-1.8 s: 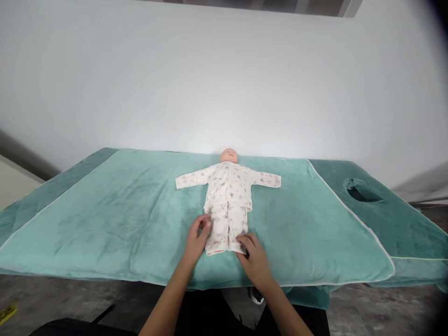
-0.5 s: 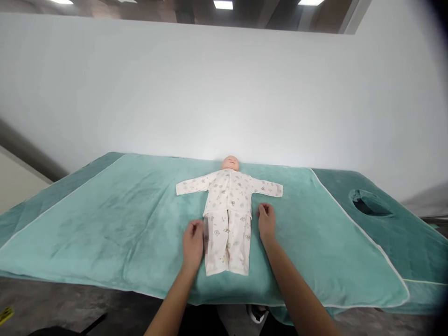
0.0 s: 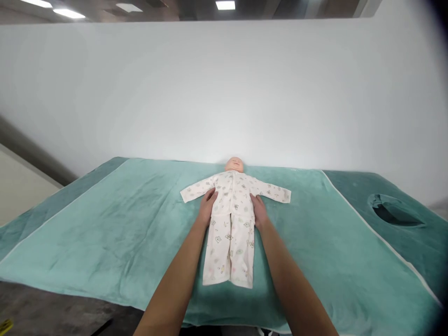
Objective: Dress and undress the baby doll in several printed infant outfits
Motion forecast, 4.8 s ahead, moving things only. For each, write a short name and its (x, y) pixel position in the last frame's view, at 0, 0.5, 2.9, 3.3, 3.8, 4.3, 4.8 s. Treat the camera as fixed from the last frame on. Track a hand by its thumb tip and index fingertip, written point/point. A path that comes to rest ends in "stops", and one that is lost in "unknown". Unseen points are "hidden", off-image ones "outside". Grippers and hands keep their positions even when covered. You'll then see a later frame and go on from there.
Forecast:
white baby clothes with teal print: hidden hidden (283, 252) (306, 227) (316, 231) stops
left hand: (217, 191)/(216, 188) (216, 191)/(216, 191) (231, 293)/(233, 273) (215, 251)/(214, 240) (231, 176)/(234, 174) (229, 177)/(234, 172) (227, 183)/(235, 179)

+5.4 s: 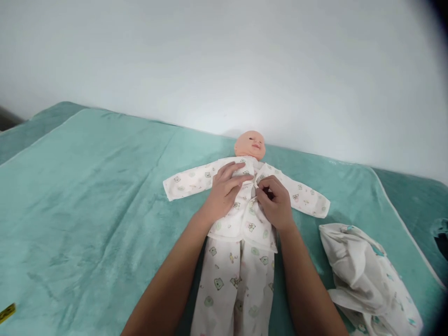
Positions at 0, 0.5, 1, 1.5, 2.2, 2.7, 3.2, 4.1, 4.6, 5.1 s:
baby doll: (245, 207) (245, 207) (245, 207) (245, 207) (245, 207) (245, 207) (245, 207) (247, 203) (258, 206) (250, 210)
cream printed baby shirt: (246, 198) (247, 199) (245, 207) (244, 202) (248, 203) (271, 204) (285, 218) (209, 203) (210, 209) (202, 211)
left hand: (241, 182)/(254, 179) (242, 182)/(255, 177) (236, 205)/(251, 205) (248, 210)/(254, 203) (243, 205)/(253, 206) (216, 188)/(219, 188) (218, 185)/(220, 172) (202, 166)/(205, 167) (191, 182)/(197, 177) (189, 189)/(189, 178)
right hand: (259, 188)/(260, 193) (261, 181)/(261, 183) (244, 213)/(252, 219) (257, 215)/(261, 222) (261, 207)/(260, 209) (296, 204)/(293, 206) (316, 234)/(318, 227) (211, 178)/(206, 168) (230, 171)/(227, 162) (225, 176)/(220, 163)

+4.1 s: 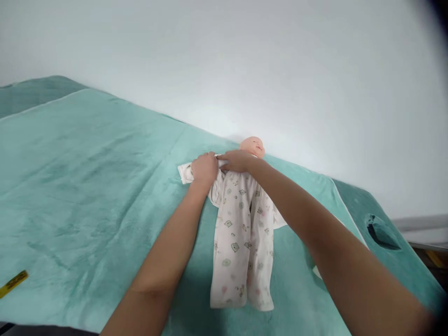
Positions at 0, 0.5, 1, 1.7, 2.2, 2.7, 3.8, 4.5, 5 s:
baby doll: (245, 196) (257, 196) (250, 200) (249, 197) (246, 194) (237, 190) (226, 190) (236, 194) (236, 195)
cream printed baby shirt: (219, 189) (221, 193) (218, 192) (284, 201) (280, 196) (278, 201) (268, 198) (283, 207) (293, 215)
left hand: (215, 158)/(214, 160) (205, 170)/(208, 167) (205, 175)/(204, 167) (210, 172)/(205, 158) (275, 184)/(275, 174) (272, 182)/(272, 174) (266, 168)/(262, 160) (240, 172)/(241, 168) (231, 183)/(225, 171)
right hand: (222, 169)/(216, 162) (241, 163)/(237, 157) (235, 167)/(229, 158) (299, 195)/(300, 197) (307, 197)/(306, 201) (308, 196)/(307, 201) (313, 196)/(311, 200) (309, 198)/(309, 193) (262, 186)/(261, 181)

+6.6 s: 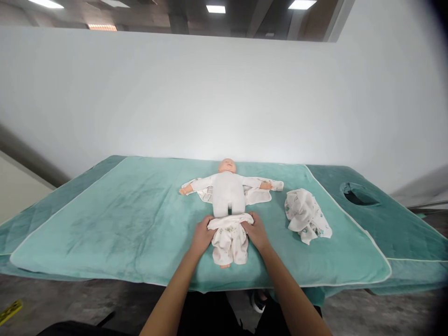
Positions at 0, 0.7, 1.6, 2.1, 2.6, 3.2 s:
cream printed baby pants: (230, 238) (231, 245) (234, 256) (230, 300) (208, 254) (193, 238)
left hand: (216, 228)/(216, 226) (226, 275)/(218, 231) (227, 262)/(223, 271) (216, 332)/(221, 322) (199, 248)/(179, 221) (209, 225)/(206, 216)
right hand: (241, 222)/(243, 219) (239, 272)/(242, 228) (244, 259)/(250, 258) (253, 323)/(253, 321) (215, 239)/(207, 232) (235, 182)/(239, 175)

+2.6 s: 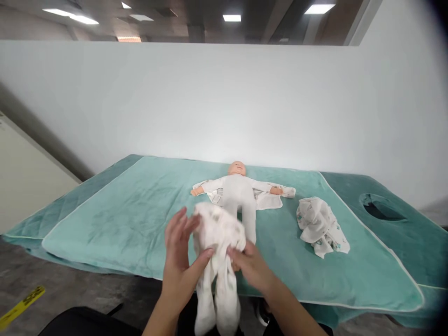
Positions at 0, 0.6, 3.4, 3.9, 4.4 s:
baby doll: (239, 199) (240, 202) (170, 181) stops
cream printed baby shirt: (265, 199) (265, 199) (265, 199) (249, 192) (243, 194)
cream printed baby pants: (218, 257) (203, 240) (205, 245) (205, 245) (209, 249)
left hand: (210, 249)/(193, 220) (219, 227)/(217, 217) unknown
right hand: (227, 242)/(218, 234) (246, 186)/(250, 178) (265, 210)/(261, 208) (272, 206)/(271, 200) (277, 193)/(279, 192)

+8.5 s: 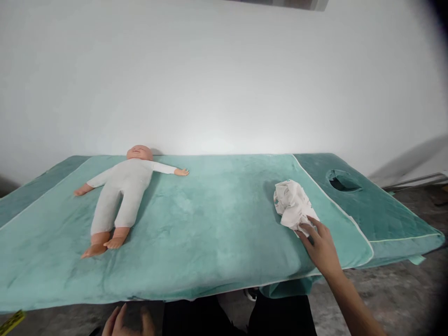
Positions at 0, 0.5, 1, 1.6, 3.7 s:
white baby clothes with teal print: (294, 204) (247, 231) (224, 273) (218, 262) (240, 215)
right hand: (301, 233)/(301, 227) (258, 261)/(256, 260) (305, 273)/(298, 283) (240, 259)/(237, 262) (273, 212)/(273, 198)

